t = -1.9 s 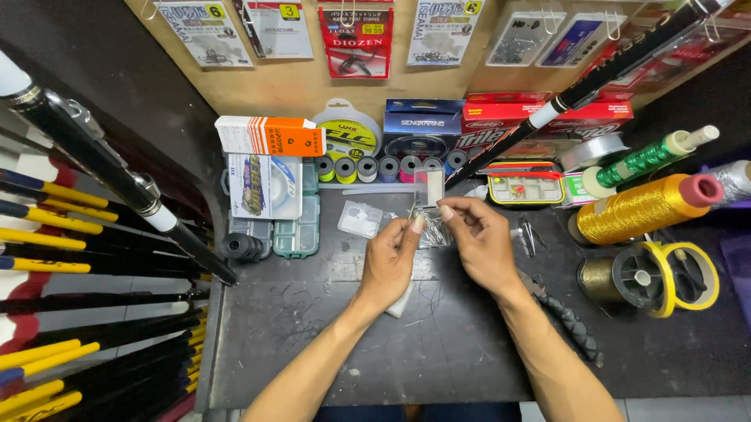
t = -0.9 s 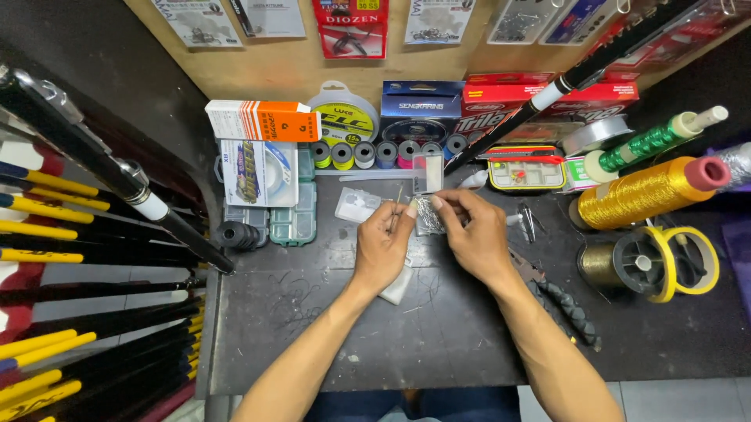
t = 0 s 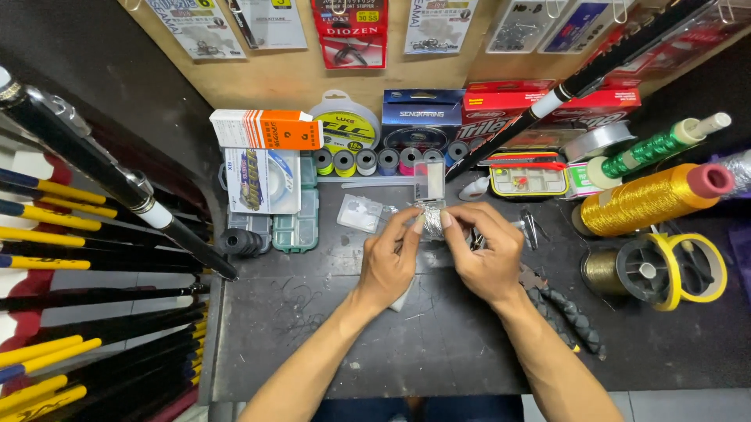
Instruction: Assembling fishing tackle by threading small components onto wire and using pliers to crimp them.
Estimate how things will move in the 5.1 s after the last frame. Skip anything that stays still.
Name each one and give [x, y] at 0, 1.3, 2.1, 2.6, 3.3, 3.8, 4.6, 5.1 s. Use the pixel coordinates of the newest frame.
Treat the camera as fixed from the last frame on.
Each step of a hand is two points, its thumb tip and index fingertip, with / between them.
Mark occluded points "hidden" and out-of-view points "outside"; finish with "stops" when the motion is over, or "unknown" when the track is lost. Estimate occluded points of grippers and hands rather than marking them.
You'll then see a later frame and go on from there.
small silver metal component: [432, 210] [428, 218] [429, 210] [428, 221] [433, 219] [435, 220] [414, 205] [421, 212]
left hand: [415, 226]/[424, 212] [420, 230]/[427, 214] [415, 225]/[424, 209] [423, 234]/[437, 222] [418, 233]/[431, 219] [419, 235]/[432, 221] [409, 219]/[417, 206] [417, 226]/[425, 213]
right hand: [445, 213]/[442, 214] [437, 217]/[432, 221] [453, 210]/[442, 213] [437, 225]/[431, 213] [436, 221]/[430, 219] [436, 218]/[430, 225] unknown

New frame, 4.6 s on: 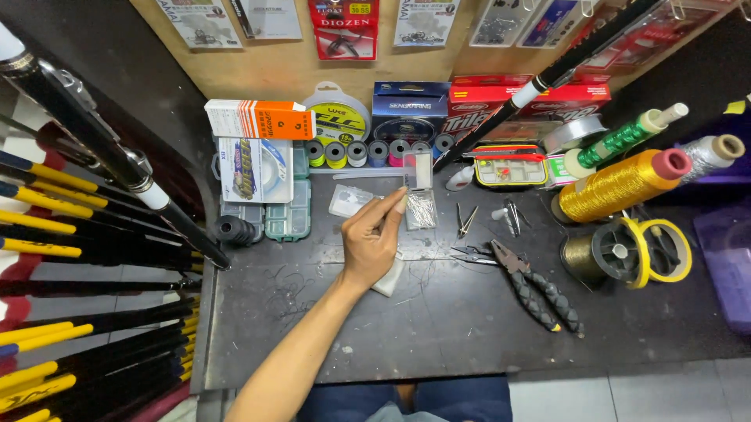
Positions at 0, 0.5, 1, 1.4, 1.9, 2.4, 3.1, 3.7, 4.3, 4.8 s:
pliers with black-gray grips: [530, 285] [530, 285] [530, 285] [526, 282] [533, 276] [529, 300] [512, 286] [515, 285] [517, 281] [512, 273]
small silver metal component: [406, 188] [413, 194] [413, 196] [420, 200] [424, 206] [449, 252] [455, 254] [458, 251] [459, 248] [449, 245]
left hand: [402, 201]/[409, 188] [409, 208]/[416, 194] [410, 213]/[411, 197] [416, 218]/[416, 201] [418, 227]/[418, 210] [435, 264]/[438, 254] [441, 265]/[445, 253] [441, 264]/[450, 253] [445, 259]/[452, 249] [442, 252]/[446, 245]

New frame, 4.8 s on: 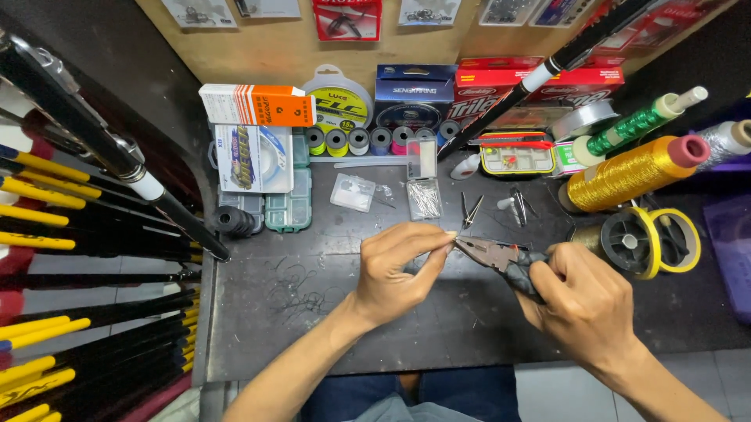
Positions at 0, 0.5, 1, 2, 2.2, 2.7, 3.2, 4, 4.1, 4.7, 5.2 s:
pliers with black-gray grips: [519, 265] [508, 288] [509, 278] [506, 287] [526, 291] [532, 307] [534, 319] [498, 336] [496, 340] [505, 330] [493, 303]
small whitish plastic case with hang tab: [391, 273] [391, 273] [391, 273] [391, 273] [391, 273] [391, 273] [399, 282] [410, 295] [415, 307] [458, 279] [411, 277]
small silver metal component: [455, 237] [453, 247] [454, 245] [462, 257] [489, 262] [497, 275] [495, 285] [433, 310] [430, 315] hidden hidden
left hand: [448, 244]/[453, 237] [443, 246]/[450, 248] [443, 246]/[445, 243] [449, 249]/[457, 252] [467, 265]/[476, 262] [468, 289]/[466, 292] [430, 263]/[403, 238] [417, 271]/[443, 262] [416, 286]/[449, 277] [461, 287]/[458, 282] [404, 275]/[400, 249]
right hand: [511, 270]/[556, 293] [487, 299]/[506, 311] [489, 287]/[527, 299] [516, 287]/[492, 293] [538, 295]/[514, 300] [542, 307]/[520, 315] [538, 315]/[529, 339] [487, 335]/[484, 332] [485, 339]/[483, 338] [476, 327]/[495, 343] [472, 305]/[489, 289]

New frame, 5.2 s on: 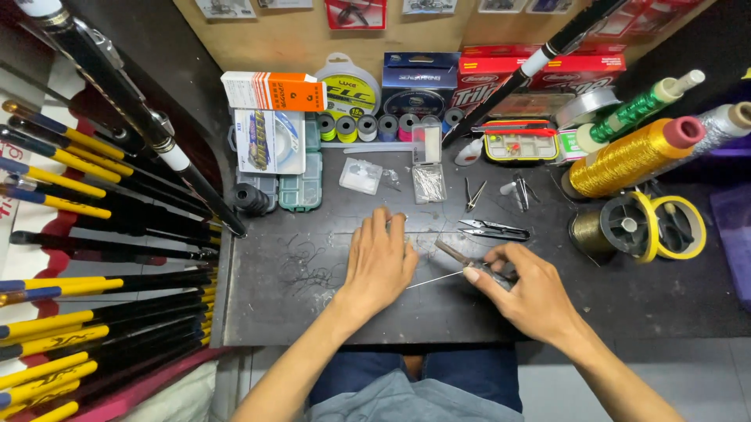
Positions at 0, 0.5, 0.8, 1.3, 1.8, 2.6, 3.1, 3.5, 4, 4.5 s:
pliers with black-gray grips: [487, 271] [468, 207] [458, 185] [454, 195] [458, 198] [462, 197] [461, 198] [460, 203] [463, 198] [466, 194]
small whitish plastic case with hang tab: [412, 250] [383, 253] stops
small silver metal component: hidden [426, 166] [422, 146] [417, 158] [418, 172] [419, 168] [419, 167] [418, 181] [414, 153] hidden
left hand: [406, 247]/[402, 224] [420, 167]/[416, 155] [419, 150]/[421, 139] [410, 153]/[415, 149] [416, 167]/[415, 165] [416, 163]/[416, 160] [416, 162]/[417, 160] [416, 174]/[416, 170] [409, 160]/[411, 157] [386, 193]/[386, 197]
right hand: [468, 274]/[486, 262] [452, 213]/[490, 235] [440, 191]/[464, 213] [437, 203]/[458, 227] [441, 207]/[471, 225] [451, 198]/[476, 216] [449, 202]/[474, 219] [447, 206]/[471, 224] [448, 204]/[474, 220] [449, 198]/[475, 217]

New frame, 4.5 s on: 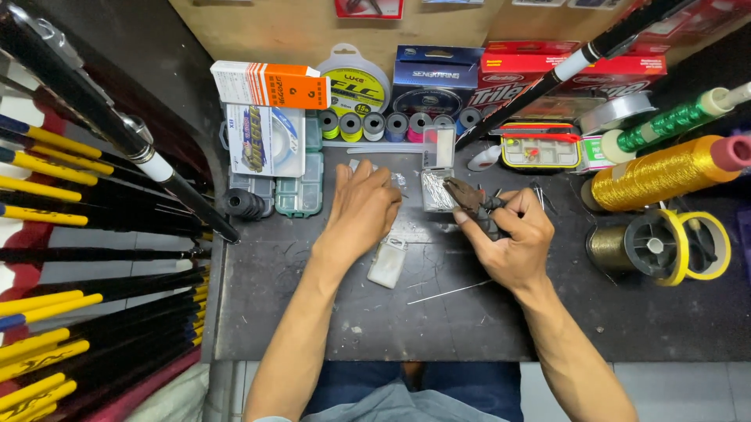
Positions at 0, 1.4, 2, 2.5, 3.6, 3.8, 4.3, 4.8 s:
pliers with black-gray grips: [485, 212] [521, 222] [560, 301] [537, 310] [546, 301] stops
long thin metal wire: [449, 293] hidden hidden [459, 220] [425, 179] [421, 173] [409, 164] [416, 163]
left hand: [394, 203]/[394, 208] [493, 294]/[485, 282] [460, 290]/[473, 288] [460, 227]/[461, 213] [428, 179]/[423, 175] [420, 172]/[418, 168] [407, 170]/[408, 164] [413, 172]/[414, 165]
right hand: [465, 215]/[493, 236] [501, 225]/[522, 242] [546, 309]/[567, 315] [527, 317]/[538, 310] outside outside/[641, 412] [445, 192]/[444, 181] [441, 192]/[434, 180]

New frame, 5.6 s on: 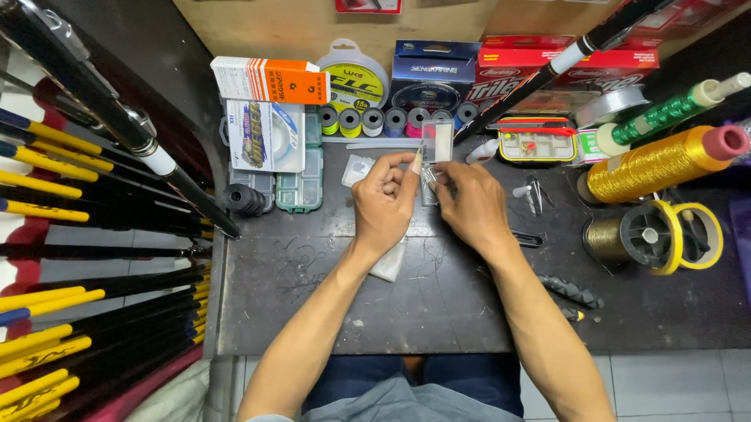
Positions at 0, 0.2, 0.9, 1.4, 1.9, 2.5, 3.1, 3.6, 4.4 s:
long thin metal wire: [420, 150] [420, 151] [422, 159] [429, 163] [436, 167] [441, 174] hidden hidden hidden
small silver metal component: [432, 175] [435, 176] [439, 163] [444, 163] [448, 162] [451, 167] [453, 170] [452, 169] [446, 167]
left hand: [416, 167]/[417, 160] [416, 168]/[417, 161] [420, 170]/[421, 163] [425, 175]/[428, 169] [432, 180]/[436, 168] [443, 181]/[450, 170] [438, 185]/[453, 172] [436, 186]/[451, 171] [433, 182]/[442, 162]
right hand: [439, 186]/[435, 171] [441, 185]/[436, 170] [453, 170]/[451, 159] [453, 173]/[456, 155] [457, 168]/[458, 160] [459, 169]/[455, 151] [457, 174]/[468, 162] [456, 172]/[470, 163] [482, 164]/[480, 159]

